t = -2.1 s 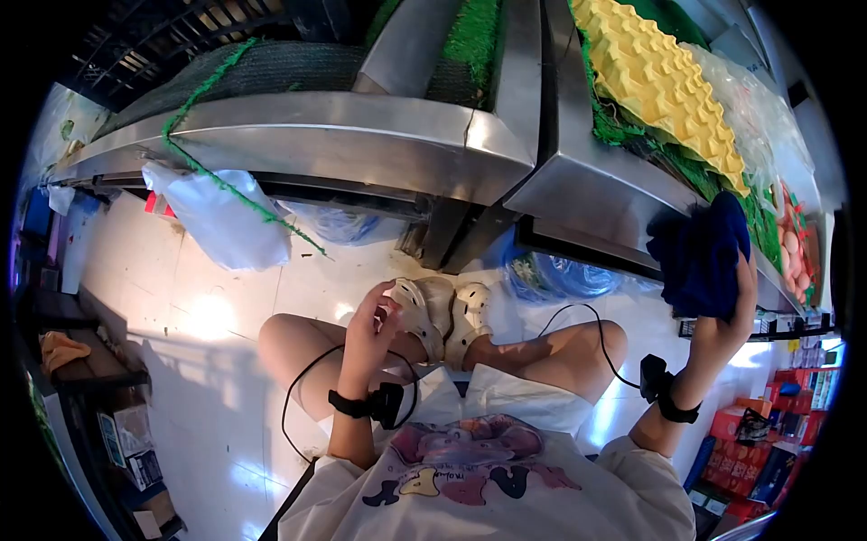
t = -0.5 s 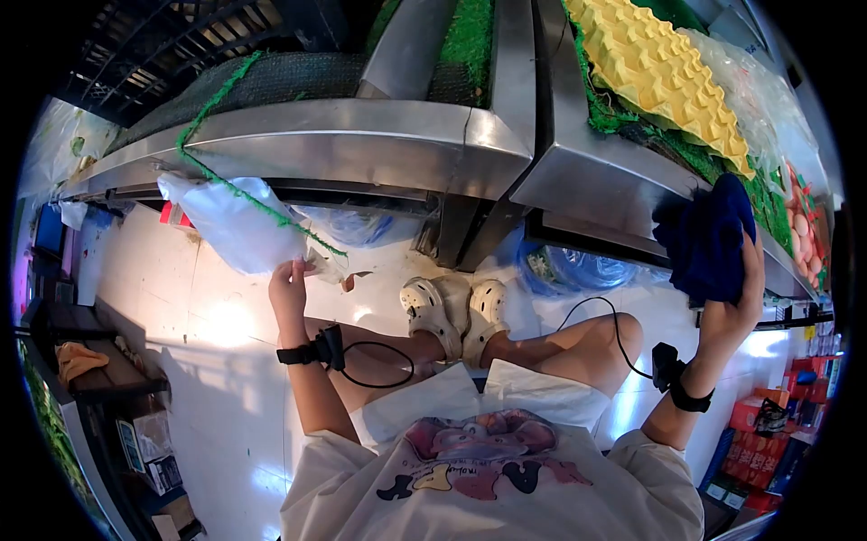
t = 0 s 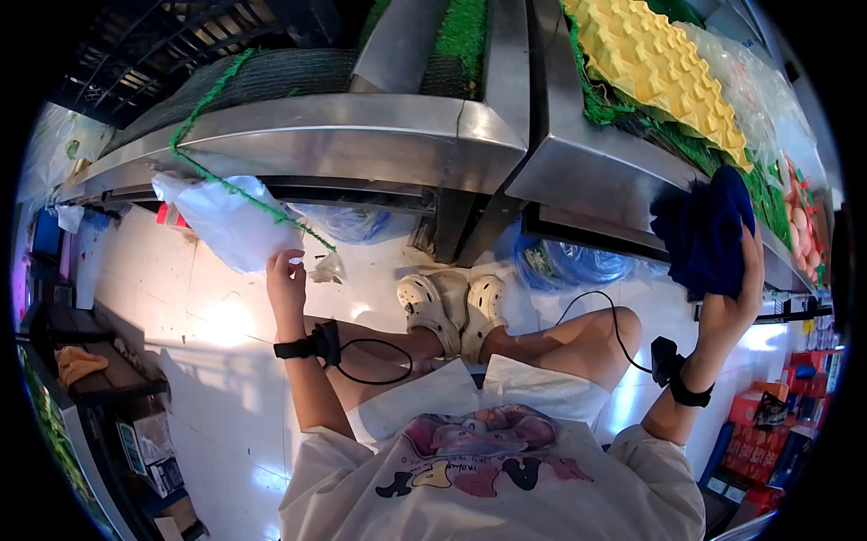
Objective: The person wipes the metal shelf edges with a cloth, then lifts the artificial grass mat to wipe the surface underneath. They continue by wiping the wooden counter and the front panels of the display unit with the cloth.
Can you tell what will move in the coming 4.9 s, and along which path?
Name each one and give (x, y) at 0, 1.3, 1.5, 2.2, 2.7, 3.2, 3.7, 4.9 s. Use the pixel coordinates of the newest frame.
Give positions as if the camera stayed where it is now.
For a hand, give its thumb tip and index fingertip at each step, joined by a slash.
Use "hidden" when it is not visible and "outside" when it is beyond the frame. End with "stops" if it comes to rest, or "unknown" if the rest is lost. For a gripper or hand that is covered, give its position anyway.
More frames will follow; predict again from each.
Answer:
dark blue cloth: (704, 234) (702, 238) (638, 302) (317, 213) (397, 251) (299, 235) (340, 217) (311, 242)
wooden pull-out shelf with black frame: (339, 193) (316, 197) (306, 196) (281, 193) (292, 207) (275, 201) (288, 207) (268, 213)
left hand: (298, 266)/(298, 253) (292, 207)/(326, 189) (295, 212)/(324, 193) (295, 223)/(328, 203) (307, 237)/(320, 222) (317, 243)/(331, 227) (305, 242)/(322, 216) (311, 264)/(322, 241)
right hand: (720, 262)/(739, 220) (715, 264)/(740, 233) (637, 315)/(671, 296) (344, 218)/(322, 195) (442, 271)/(409, 228) (315, 237)/(301, 224) (360, 203)/(350, 191) (326, 239)/(320, 232)

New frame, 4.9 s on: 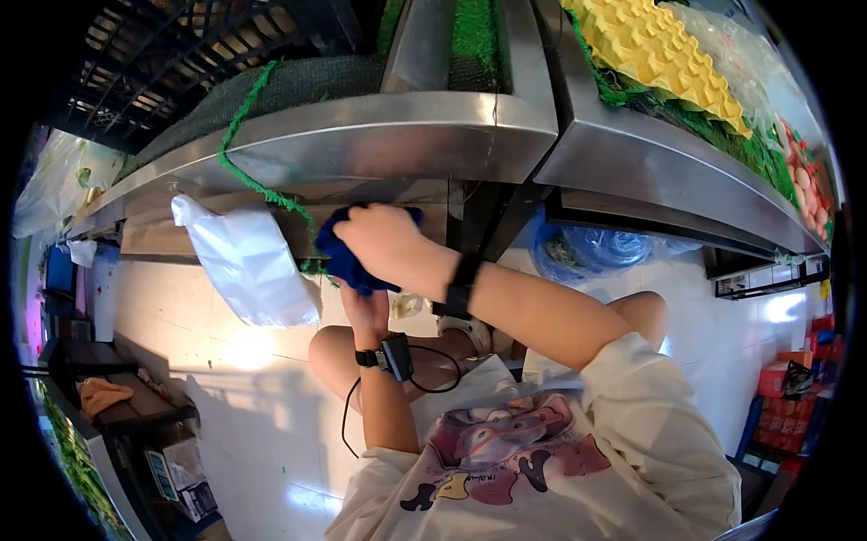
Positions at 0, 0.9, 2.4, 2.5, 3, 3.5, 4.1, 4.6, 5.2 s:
dark blue cloth: (344, 249) (419, 230) (418, 237) (418, 238) (418, 237) (420, 235) (418, 234) (413, 246) (409, 261)
wooden pull-out shelf with black frame: (294, 226) (315, 229) (305, 239) (305, 243) (302, 238) (302, 238) (308, 236) (306, 243) (302, 252)
green artificial grass strand: (225, 165) (225, 165) (225, 165) (225, 165) (244, 184) (236, 179) stops
bundle of white plastic bags: (251, 262) (251, 262) (251, 262) (251, 262) (221, 251) (216, 247) (238, 271) stops
left hand: (342, 272)/(351, 250) (335, 277)/(343, 252) (336, 281)/(346, 260) (345, 283)/(358, 272) (297, 254)/(233, 245) (265, 269)/(226, 249) (343, 273)/(356, 267) (341, 289)/(354, 278) (342, 302)/(351, 292)
right hand: (359, 245)/(351, 239) (452, 219)/(425, 205) (445, 260)/(421, 217) (447, 261)/(423, 218) (451, 258)/(424, 220) (452, 255)/(425, 219) (448, 253)/(424, 219) (446, 268)/(418, 234) (447, 285)/(417, 252)

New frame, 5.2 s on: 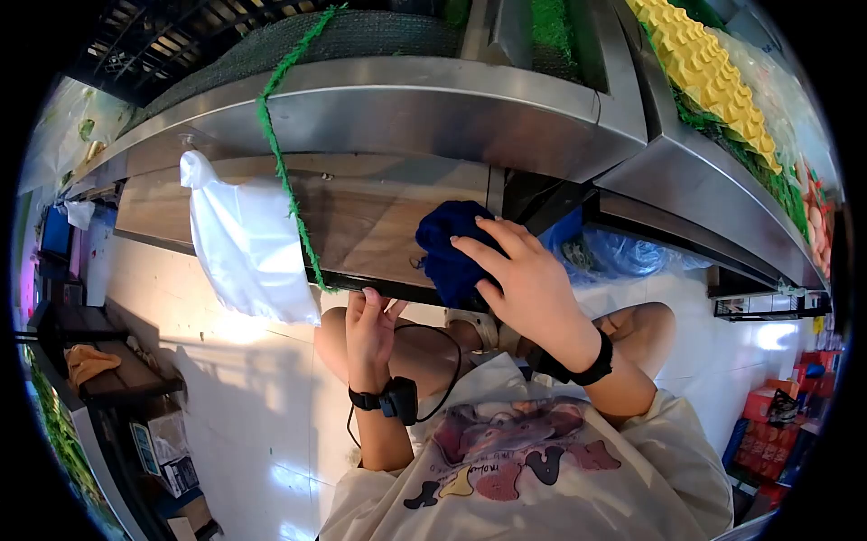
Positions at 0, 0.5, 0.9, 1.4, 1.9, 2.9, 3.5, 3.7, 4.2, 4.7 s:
dark blue cloth: (451, 249) (442, 243) (381, 205) (465, 237) (417, 215) (426, 262) (423, 260) (438, 200) (447, 207) (384, 266)
left hand: (366, 286)/(376, 277) (365, 288)/(376, 283) (364, 293)/(375, 279) (363, 296)/(377, 295) (358, 295)/(370, 288) (359, 302)/(371, 302) stops
right hand: (488, 279)/(463, 241) (481, 255)/(453, 226) (400, 216)/(378, 197) (504, 252)/(477, 222) (449, 228)/(418, 207) (466, 264)/(431, 247) (463, 266)/(430, 247) (470, 206)/(445, 178) (488, 210)/(460, 185) (419, 274)/(385, 261)

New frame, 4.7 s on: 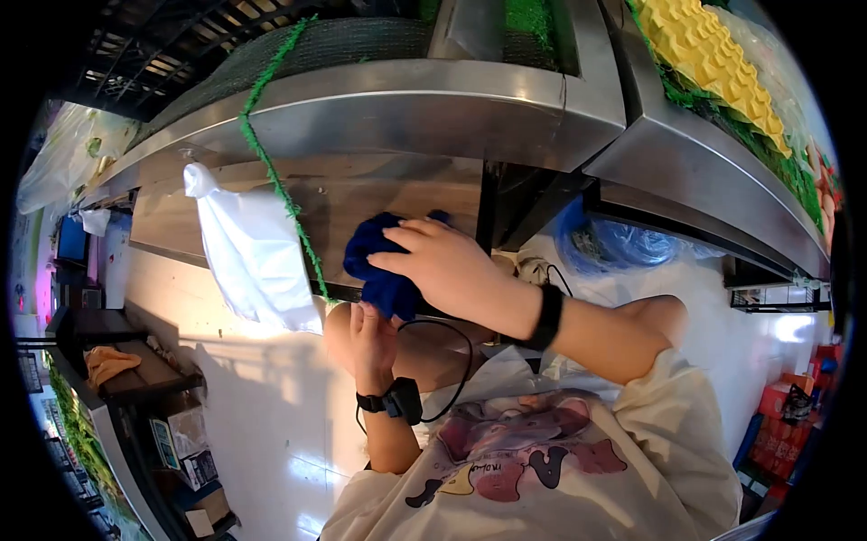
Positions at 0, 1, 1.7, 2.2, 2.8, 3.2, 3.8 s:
dark blue cloth: (378, 262) (373, 216) (437, 215) (318, 198) (449, 208) (448, 206) (437, 210)
right hand: (412, 269)/(379, 257) (395, 216)/(379, 199) (472, 214)/(444, 192) (342, 223)/(334, 212) (486, 214)/(459, 187) (485, 209)/(458, 180) (466, 226)/(444, 196)

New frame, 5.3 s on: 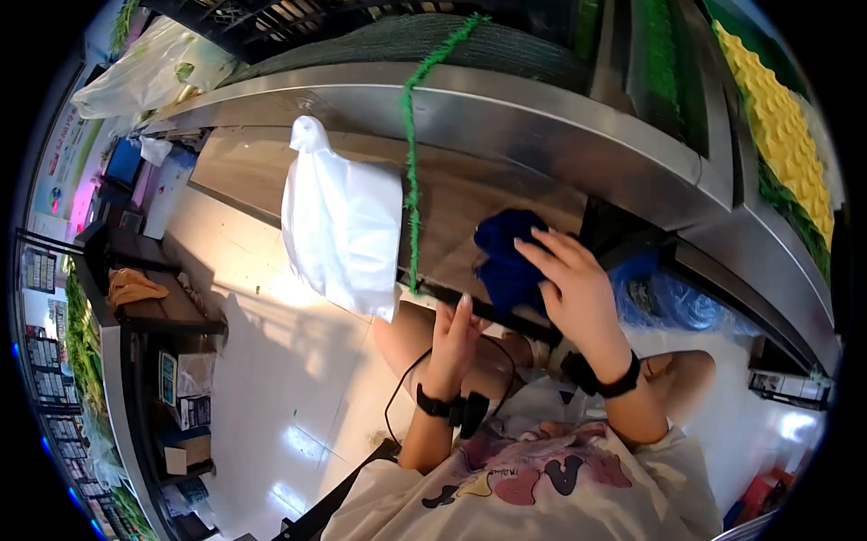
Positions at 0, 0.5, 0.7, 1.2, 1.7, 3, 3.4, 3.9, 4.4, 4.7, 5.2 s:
dark blue cloth: (511, 258) (496, 299) (496, 293) (485, 306) (505, 265) (496, 276) (499, 288) (494, 305) (483, 352) (491, 348) (491, 339)
wooden pull-out shelf with black frame: (402, 214) (398, 246) (403, 245) (400, 251) (401, 254) (401, 258) stops
left hand: (464, 298)/(464, 285) (450, 340)/(448, 329) (447, 338)/(450, 332) (433, 367)/(435, 348) (433, 379)/(436, 354) (433, 387)/(433, 369) (436, 389)/(433, 368) (430, 390)/(429, 369) (422, 389)/(434, 370) stops
right hand: (549, 277)/(524, 243) (537, 322)/(506, 293) (535, 311)/(510, 283) (520, 326)/(488, 304) (540, 288)/(512, 262) (524, 293)/(500, 271) (530, 309)/(500, 290) (520, 328)/(495, 311) (502, 379)/(482, 365) (515, 360)/(492, 346) (514, 361)/(490, 348)

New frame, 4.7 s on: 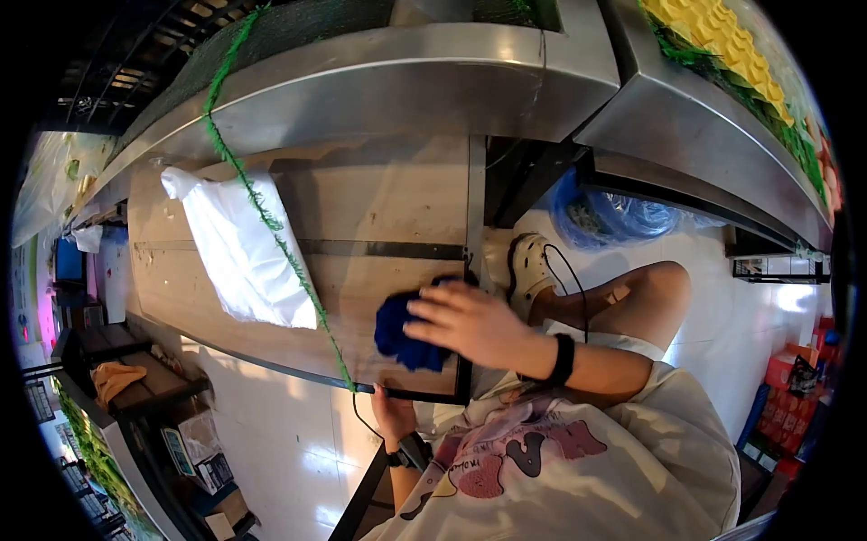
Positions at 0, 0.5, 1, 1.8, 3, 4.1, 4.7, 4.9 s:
dark blue cloth: (410, 329) (409, 319) (402, 263) (413, 179) (263, 432) (378, 312) (420, 262) (428, 253)
wooden pull-out shelf with black frame: (312, 268) (313, 267) (316, 265) (316, 270) (292, 274) (312, 271) stops
green artificial grass strand: (251, 192) (251, 192) (251, 192) (251, 192) (278, 289) (322, 210) (338, 172) (329, 203)
left hand: (374, 387)/(382, 365) (378, 383)/(385, 363) (380, 384)/(383, 362) (379, 384)/(382, 362) (382, 391)/(389, 371) (374, 389)/(377, 366) (367, 386)/(374, 362) (350, 388)/(376, 356)
right hand: (442, 334)/(411, 327) (442, 335)/(410, 329) (440, 281)/(404, 270) (457, 193)/(420, 160) (264, 422)/(248, 418) (426, 334)/(387, 328) (474, 261)/(431, 257) (476, 229)/(431, 226)

